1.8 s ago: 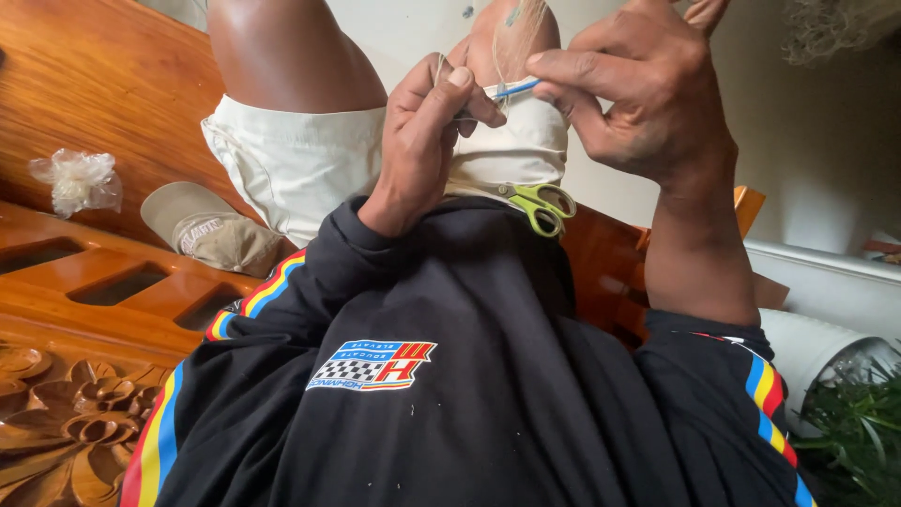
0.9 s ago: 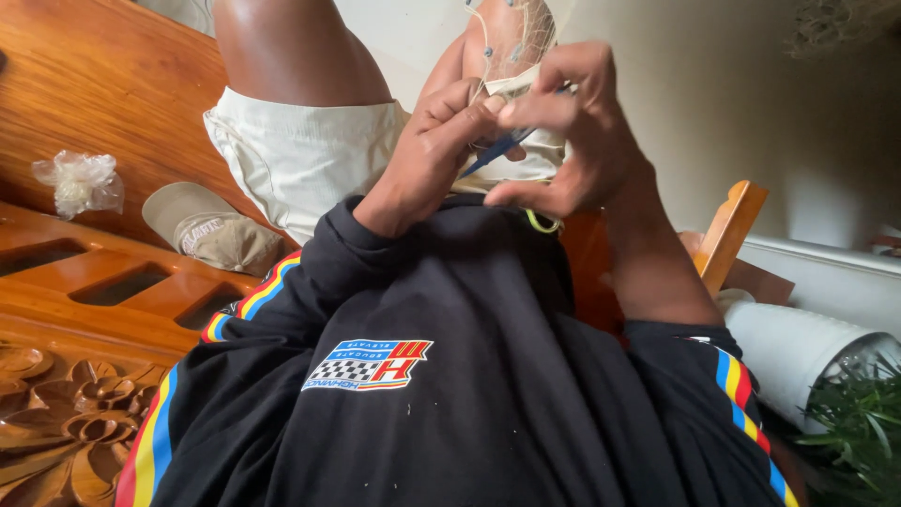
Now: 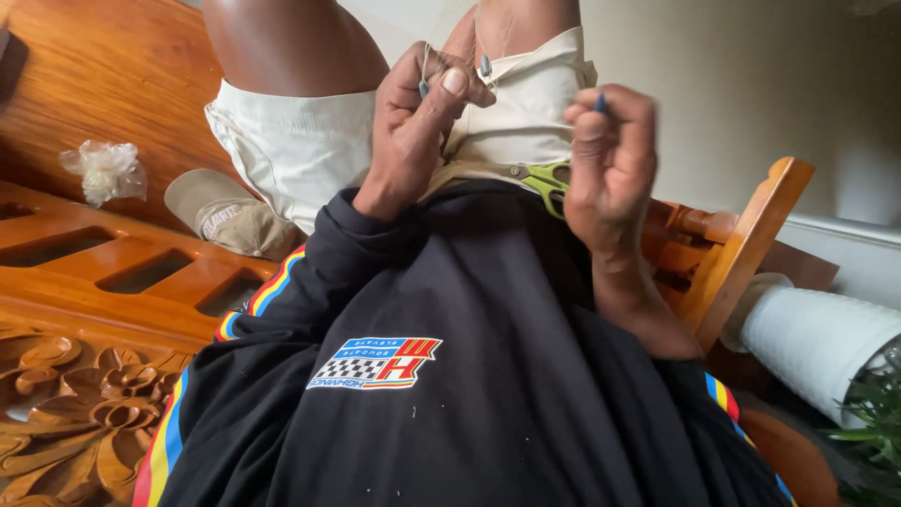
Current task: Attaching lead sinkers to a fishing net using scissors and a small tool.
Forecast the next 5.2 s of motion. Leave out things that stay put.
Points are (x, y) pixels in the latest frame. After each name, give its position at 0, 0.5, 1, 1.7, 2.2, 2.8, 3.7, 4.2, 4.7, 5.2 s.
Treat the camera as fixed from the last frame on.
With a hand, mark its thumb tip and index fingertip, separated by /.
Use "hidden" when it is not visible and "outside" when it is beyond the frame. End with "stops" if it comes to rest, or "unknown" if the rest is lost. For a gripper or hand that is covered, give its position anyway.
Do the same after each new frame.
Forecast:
blue netting needle: (600, 110) (542, 158) (595, 141) (623, 113) (762, 112) (740, 173) (711, 258) (615, 186) stops
green-handled scissors: (535, 177) (535, 177) (535, 177) (535, 177) (535, 177) (538, 175) (687, 212) (583, 143) (578, 124) (581, 126)
fishing net with lead sinkers: (472, 63) (475, 65) (368, 31) outside outside outside (413, 41) (475, 54) (504, 50) (507, 53)
left hand: (459, 75)/(457, 102) (487, 75)/(430, 108) (395, 33)/(353, 74) outside/(301, 23) outside (480, 22)/(460, 45) (465, 54)/(413, 60) (523, 137)/(449, 103) (550, 150)/(474, 110) (550, 152)/(476, 114)
right hand: (586, 120)/(586, 103) (510, 151)/(500, 150) (572, 141)/(556, 104) (628, 103)/(591, 94) (802, 101)/(770, 94) (559, 195)/(548, 166) (658, 222)/(657, 200) (570, 158)/(596, 104) (589, 146)/(599, 101) (590, 147)/(601, 104)

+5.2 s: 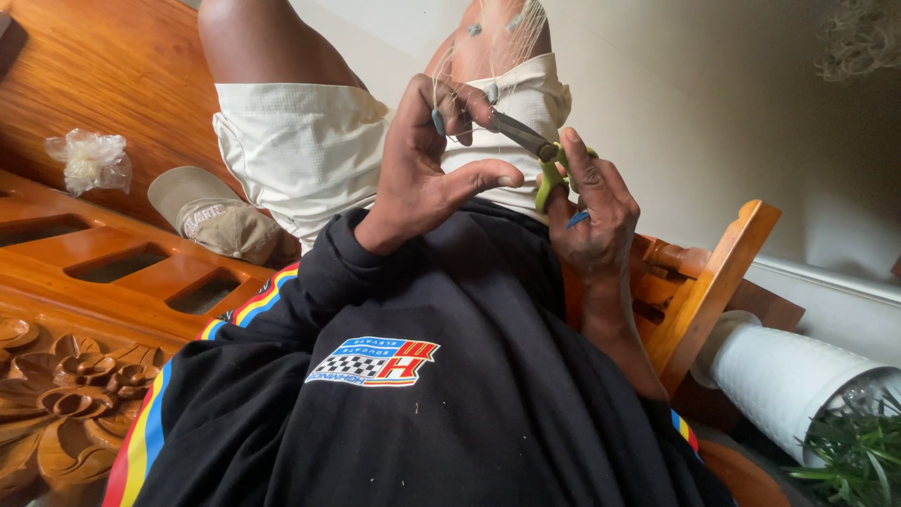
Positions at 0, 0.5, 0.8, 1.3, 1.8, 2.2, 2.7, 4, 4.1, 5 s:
blue netting needle: (580, 218) (582, 219) (582, 218) (579, 210) (590, 190) (687, 115) (744, 157) (658, 154) (644, 154) (599, 181)
green-handled scissors: (550, 155) (551, 157) (551, 157) (546, 166) (516, 206) stops
fishing net with lead sinkers: (479, 82) (478, 89) (479, 89) (472, 69) (526, 20) (615, 31) (760, 27) (615, 57) (633, 58) (476, 15)
left hand: (515, 175)/(449, 135) (515, 179)/(447, 141) (515, 179)/(448, 143) (443, 91)/(421, 89) (494, 28)/(485, 33) (601, 27)/(602, 28) outside (458, 15)/(481, 13) (504, 21)/(545, 60) outside
right hand: (560, 176)/(569, 136) (565, 178)/(572, 140) (565, 177)/(572, 139) (554, 193)/(566, 150) (556, 179)/(551, 154) (678, 68)/(643, 36) (765, 113)/(742, 97) (650, 109)/(625, 107) (634, 109)/(612, 106) (556, 171)/(558, 160)

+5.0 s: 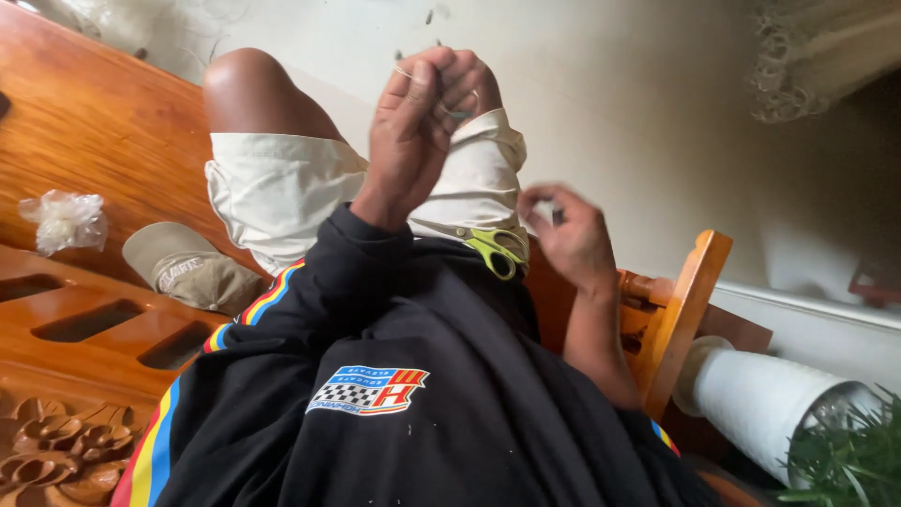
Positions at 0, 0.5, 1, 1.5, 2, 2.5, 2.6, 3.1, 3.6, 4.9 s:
blue netting needle: (558, 217) (505, 250) (544, 202) (508, 187) (508, 147) (504, 125) (503, 134) (504, 135) (492, 115) (569, 165)
green-handled scissors: (484, 242) (485, 242) (528, 162) (478, 147) (486, 104) (483, 102) (482, 109) (477, 106) (465, 86) (513, 125)
fishing net with lead sinkers: (436, 82) (320, 35) outside (220, 17) (238, 26) (280, 27) (286, 29) (319, 59) (324, 68) (303, 73)
left hand: (423, 70)/(446, 59) outside outside outside outside outside outside (286, 23)/(311, 32) (283, 30)/(304, 48) (336, 95)/(293, 99)
right hand: (519, 210)/(520, 200) (503, 261)/(493, 225) (523, 202)/(526, 166) (472, 191)/(479, 149) (468, 149)/(481, 99) (474, 121)/(484, 84) (474, 130)/(482, 92) (469, 126)/(481, 80) (458, 98)/(477, 52) (540, 149)/(523, 89)

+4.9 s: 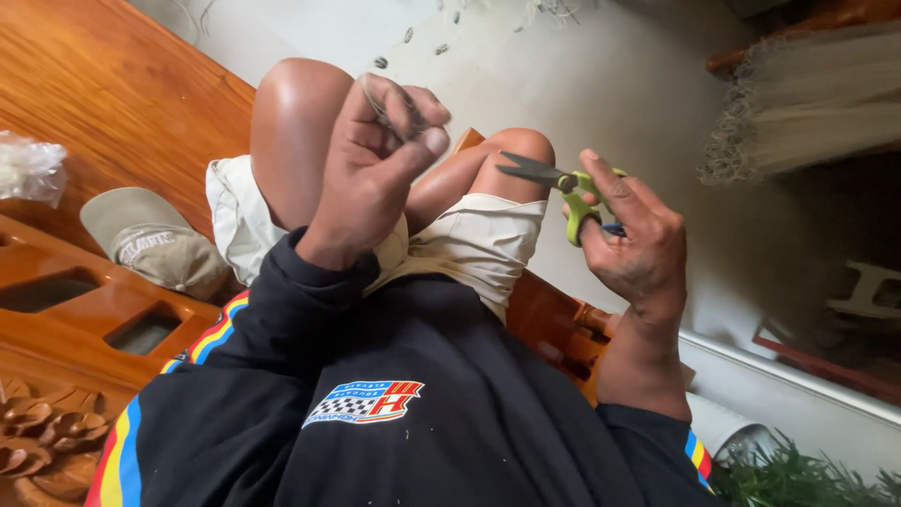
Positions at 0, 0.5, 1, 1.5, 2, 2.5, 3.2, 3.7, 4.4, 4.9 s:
blue netting needle: (614, 230) (623, 230) (625, 233) (610, 225) (601, 221) (610, 223) (509, 283) (547, 240) (618, 183) (552, 167)
green-handled scissors: (570, 183) (577, 182) (579, 185) (572, 178) (564, 172) (574, 173) (490, 281) (531, 211) (549, 210) (549, 210)
fishing net with lead sinkers: (415, 113) (489, 126) (488, 128) (469, 122) (472, 122) (463, 114) (433, 79) (449, 91) (510, 117) (497, 110)
left hand: (440, 138)/(400, 135) (493, 171)/(460, 164) (498, 176)/(465, 169) (469, 153)/(439, 162) (475, 160)/(444, 165) (477, 140)/(446, 144) (420, 59)/(438, 65) (427, 65)/(438, 56) (519, 173)/(511, 146) (518, 190)/(491, 148)
right hand: (585, 207)/(589, 156) (590, 202)/(600, 150) (604, 206)/(601, 155) (572, 191)/(594, 152) (585, 186)/(588, 146) (570, 189)/(590, 151) (507, 294)/(500, 259) (534, 238)/(544, 207) (613, 186)/(586, 176) (579, 168)/(568, 136)

